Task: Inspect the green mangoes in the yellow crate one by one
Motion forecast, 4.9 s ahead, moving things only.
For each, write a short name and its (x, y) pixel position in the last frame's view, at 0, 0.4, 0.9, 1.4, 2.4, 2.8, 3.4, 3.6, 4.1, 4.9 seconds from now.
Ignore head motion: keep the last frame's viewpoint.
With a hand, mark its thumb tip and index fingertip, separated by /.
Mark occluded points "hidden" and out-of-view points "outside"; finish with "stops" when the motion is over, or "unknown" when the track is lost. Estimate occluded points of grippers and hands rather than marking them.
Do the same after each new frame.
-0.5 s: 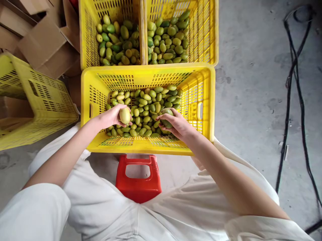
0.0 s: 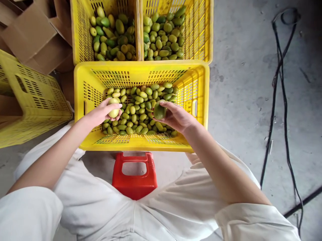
pale yellow mango: (114, 108) (117, 106) (115, 100) (124, 102) (125, 104) (119, 105) (119, 105) (122, 105) (123, 107) (130, 111)
dark green mango: (160, 110) (168, 112) (164, 109) (166, 106) (166, 109) (164, 105) (164, 101) (167, 106) (160, 103) (160, 103)
left hand: (125, 106)/(116, 105) (119, 100)/(122, 101) (125, 97)/(119, 95) (126, 96)/(126, 98) (126, 95)/(127, 97) (129, 93)/(124, 99) (130, 93)/(122, 98) (124, 89)/(127, 97) (134, 111)/(127, 102) (130, 103)/(133, 102)
right hand: (154, 101)/(159, 104) (159, 100)/(162, 101) (154, 101)/(159, 99) (165, 92)/(161, 95) (164, 92)/(163, 97) (156, 97)/(158, 97) (166, 86)/(161, 92) (161, 90)/(163, 96) (160, 94)/(158, 93) (163, 91)/(160, 91)

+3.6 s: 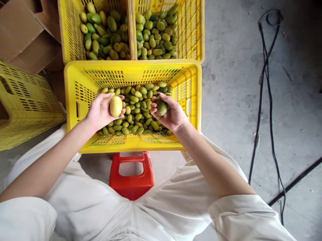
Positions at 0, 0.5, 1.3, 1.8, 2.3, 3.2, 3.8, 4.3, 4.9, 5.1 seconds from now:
pale yellow mango: (116, 106) (117, 109) (125, 112) (117, 111) (117, 109) (114, 94) (105, 100) (109, 96) (108, 97) (113, 97)
dark green mango: (162, 106) (155, 103) (155, 103) (161, 109) (160, 107) (169, 93) (174, 95) (174, 92) (175, 90) (174, 87)
left hand: (118, 90)/(121, 98) (129, 112)/(121, 103) (125, 104)/(127, 103) (120, 99)/(122, 101) (127, 97)/(124, 102) (112, 84)/(113, 88) (105, 85)/(104, 90) (107, 88)/(108, 85) (110, 84)/(114, 87) (110, 89)/(115, 86)
right hand: (155, 90)/(158, 96) (155, 94)/(152, 93) (157, 91)/(154, 91) (155, 87)/(153, 97) (151, 95)/(151, 94) (169, 80)/(168, 85) (173, 75)/(169, 86) (176, 73)/(170, 78) (179, 71)/(164, 81) (178, 77)/(170, 78)

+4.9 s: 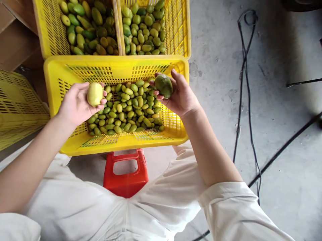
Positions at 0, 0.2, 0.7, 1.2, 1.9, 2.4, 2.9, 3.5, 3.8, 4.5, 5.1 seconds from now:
pale yellow mango: (95, 94) (100, 95) (96, 88) (100, 92) (90, 96) (91, 96) (101, 95) (98, 96) (96, 99) (106, 99) (107, 102)
dark green mango: (164, 86) (162, 83) (165, 85) (167, 87) (156, 88) (158, 90) (157, 86) (151, 89) (155, 93) (148, 90) (151, 88)
left hand: (96, 81)/(100, 84) (97, 87)/(102, 83) (91, 75)/(96, 77) (96, 86)/(97, 77) (89, 79)/(94, 86) (103, 88)/(97, 91) (98, 83)/(103, 85) (96, 83)/(101, 87) (110, 102)/(100, 96) (112, 98)/(113, 95) (109, 92)/(106, 94)
right hand: (165, 66)/(153, 77) (164, 72)/(157, 74) (161, 71)/(160, 79) (163, 71)/(159, 81) (155, 75)/(152, 77) (154, 72)/(149, 80) (149, 79)/(147, 72) (151, 75)/(146, 77) (149, 84)/(144, 83) (146, 84)/(145, 81) (145, 84)/(147, 85)

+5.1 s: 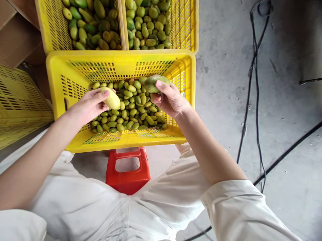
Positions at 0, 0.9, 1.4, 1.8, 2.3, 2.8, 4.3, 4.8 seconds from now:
pale yellow mango: (110, 98) (98, 96) (100, 97) (102, 98) (103, 100) (105, 102) stops
dark green mango: (155, 84) (164, 96) (160, 93) (157, 90) (160, 90) (155, 89) (161, 79) (165, 82)
left hand: (112, 89)/(109, 91) (100, 77)/(103, 87) (102, 81)/(105, 89) (105, 83)/(106, 89) (106, 87)/(110, 92) (111, 91)/(111, 96) (109, 92)/(112, 94) (112, 95)/(111, 97)
right hand: (150, 79)/(152, 81) (163, 67)/(156, 84) (149, 81)/(151, 80) (156, 73)/(150, 77) (149, 84)/(156, 77) (152, 83)/(150, 79) (160, 74)/(161, 74) (165, 69)/(165, 72)

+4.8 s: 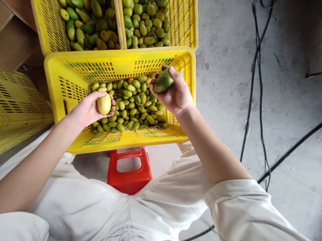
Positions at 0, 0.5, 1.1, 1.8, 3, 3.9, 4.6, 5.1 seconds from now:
pale yellow mango: (104, 104) (102, 94) (100, 95) (102, 95) (96, 94) (102, 89) (97, 92) (90, 94)
dark green mango: (164, 80) (166, 86) (160, 82) (161, 77) (166, 84) (170, 84) (157, 93) (159, 90)
left hand: (110, 95)/(110, 97) (100, 85)/(104, 87) (100, 85)/(106, 87) (102, 85)/(106, 88) (99, 81)/(101, 83) (98, 75)/(94, 84) (92, 82)/(99, 80) (103, 89)/(95, 86)
right hand: (163, 67)/(164, 71) (161, 71)/(163, 77) (161, 66)/(158, 75) (162, 66)/(161, 71) (162, 65)/(156, 73) (175, 54)/(160, 80) (159, 77)/(153, 79) (151, 80)/(155, 80)

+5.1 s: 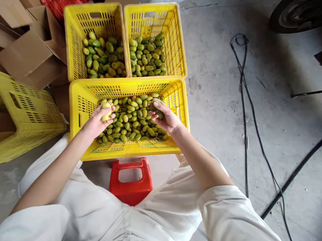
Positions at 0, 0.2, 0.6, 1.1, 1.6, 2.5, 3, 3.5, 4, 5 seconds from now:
pale yellow mango: (106, 111) (108, 111) (112, 110) (106, 118) (117, 127) (111, 128) (113, 124) (112, 125) (111, 129) (105, 128)
dark green mango: (157, 109) (158, 109) (154, 107) (157, 111) (155, 133) (154, 124) (153, 124) (153, 123) (151, 123) (148, 124)
left hand: (115, 108)/(109, 106) (110, 101)/(111, 104) (115, 106)/(114, 104) (106, 115)/(109, 111) (124, 133)/(120, 122) (116, 124)/(116, 119) (115, 123)/(116, 116) (116, 126)/(114, 118) (119, 128)/(115, 122) (112, 125)/(109, 120)
right hand: (151, 103)/(154, 101) (156, 97)/(153, 99) (154, 102)/(152, 101) (156, 102)/(154, 104) (146, 125)/(153, 123) (154, 117)/(154, 117) (151, 121)/(157, 118) (150, 122)/(155, 115) (156, 121)/(152, 110) (148, 123)/(147, 113)

